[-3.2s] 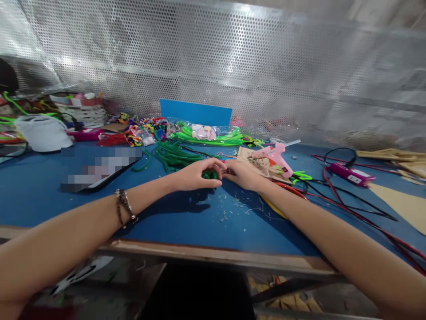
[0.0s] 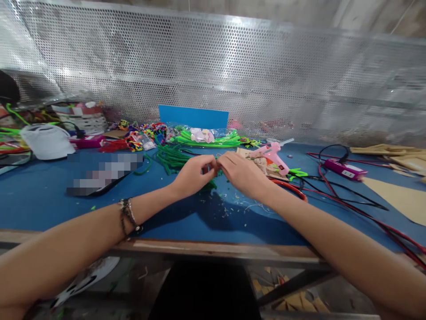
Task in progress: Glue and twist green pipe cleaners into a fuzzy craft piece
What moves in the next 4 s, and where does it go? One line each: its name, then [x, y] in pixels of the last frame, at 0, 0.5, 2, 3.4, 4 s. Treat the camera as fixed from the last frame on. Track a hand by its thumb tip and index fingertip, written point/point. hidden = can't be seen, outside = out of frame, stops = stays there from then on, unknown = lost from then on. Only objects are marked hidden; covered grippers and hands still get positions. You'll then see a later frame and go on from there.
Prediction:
fuzzy dark green craft piece: [207, 187] [207, 187] [207, 187] [209, 177] [210, 178]
short green pipe cleaner piece: [217, 164] [221, 160] [219, 162] [211, 171] hidden
left hand: [219, 168]/[214, 174] [219, 162]/[219, 167] [218, 164]/[215, 169] [211, 187]/[219, 178] [210, 187]/[215, 181]
right hand: [221, 166]/[221, 172] [222, 158]/[222, 158] [221, 163]/[218, 167] [215, 179]/[211, 175] [214, 187]/[211, 184]

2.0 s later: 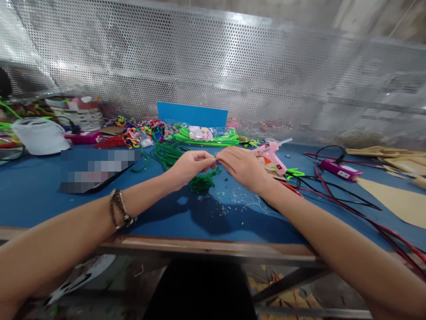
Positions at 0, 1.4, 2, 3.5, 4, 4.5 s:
fuzzy dark green craft piece: [201, 183] [206, 175] [207, 177] [204, 184] stops
short green pipe cleaner piece: [216, 160] [209, 170] hidden hidden hidden hidden
left hand: [216, 162]/[212, 167] [208, 185]/[216, 177] [207, 186]/[213, 179] [214, 166]/[212, 174] [219, 169]/[213, 176] [217, 167]/[217, 175]
right hand: [219, 161]/[215, 165] [213, 178]/[208, 174] [212, 185]/[208, 182] [219, 163]/[220, 161] [224, 167]/[223, 171] [219, 159]/[220, 161]

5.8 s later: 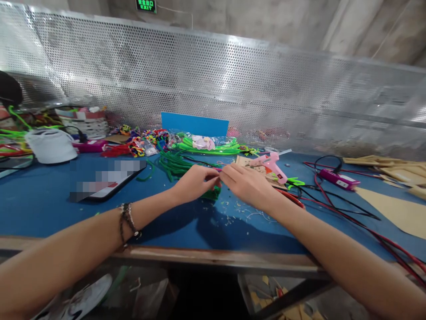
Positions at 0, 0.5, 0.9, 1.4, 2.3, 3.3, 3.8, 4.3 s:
short green pipe cleaner piece: [219, 175] [223, 172] [221, 174] [224, 171] [223, 172] [222, 187] hidden hidden
left hand: [219, 180]/[220, 188] [223, 174]/[222, 181] [222, 178]/[222, 185] [223, 173]/[222, 179] [224, 174]/[222, 178] [211, 199]/[216, 193] [214, 199]/[216, 194] [214, 200]/[211, 198]
right hand: [226, 178]/[224, 186] [226, 171]/[225, 173] [225, 178]/[222, 182] [226, 171]/[224, 171] [228, 174]/[225, 178] [225, 188]/[224, 189] [219, 186]/[217, 190] [220, 183]/[215, 175]

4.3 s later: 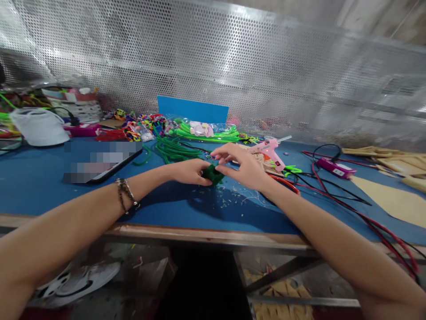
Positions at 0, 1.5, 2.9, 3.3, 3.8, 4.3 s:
fuzzy dark green craft piece: [213, 174] [212, 166] [213, 166] [214, 170] [213, 170] [213, 162]
left hand: [210, 184]/[208, 183] [212, 174]/[211, 172] [213, 176]/[215, 168] [214, 179]/[216, 173] [216, 179]/[212, 177] [214, 173]/[213, 171]
right hand: [216, 167]/[211, 159] [228, 178]/[225, 176] [226, 159]/[221, 161] [225, 160]/[219, 161] [220, 166]/[216, 166] [220, 168]/[219, 160]

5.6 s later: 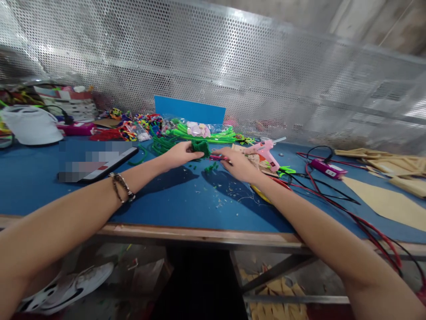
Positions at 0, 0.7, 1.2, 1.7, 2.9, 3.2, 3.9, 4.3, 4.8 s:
fuzzy dark green craft piece: [200, 148] [207, 170] [205, 184] stops
short green pipe cleaner piece: hidden hidden [213, 163] [213, 157] hidden hidden [226, 154] [221, 157] [224, 154]
left hand: [205, 155]/[202, 155] [213, 178]/[214, 169] [214, 163]/[210, 168] [213, 164]/[208, 167] unknown
right hand: [222, 161]/[211, 155] [222, 157]/[221, 156] [212, 168]/[210, 159] [215, 161]/[217, 157] [225, 158]/[225, 159] [225, 158]/[226, 159] [227, 152]/[229, 155] [227, 160]/[225, 165] [226, 152]/[226, 154]

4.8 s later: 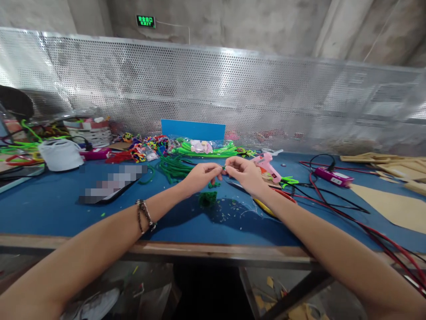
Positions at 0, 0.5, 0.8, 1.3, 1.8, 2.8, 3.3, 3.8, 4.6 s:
fuzzy dark green craft piece: [208, 200] [208, 200] [208, 200] [208, 200] [208, 200] [208, 200] [195, 200] [212, 192] [209, 173]
short green pipe cleaner piece: [224, 170] [224, 168] [223, 168] [220, 170] [223, 169] [223, 172] [223, 172] [213, 187] hidden
left hand: [222, 170]/[222, 179] [223, 171]/[223, 183] [223, 169]/[223, 177] [224, 174]/[219, 178] [223, 171]/[220, 175] [212, 186]/[218, 186] [198, 209]/[213, 200] [206, 200]/[219, 192] [208, 179]/[213, 172]
right hand: [226, 168]/[226, 169] [225, 170]/[225, 171] [224, 167]/[225, 167] [225, 173]/[223, 177] [225, 171]/[224, 170] [225, 173]/[224, 176] [227, 174]/[225, 176] [215, 188]/[215, 190] [223, 177]/[214, 169]

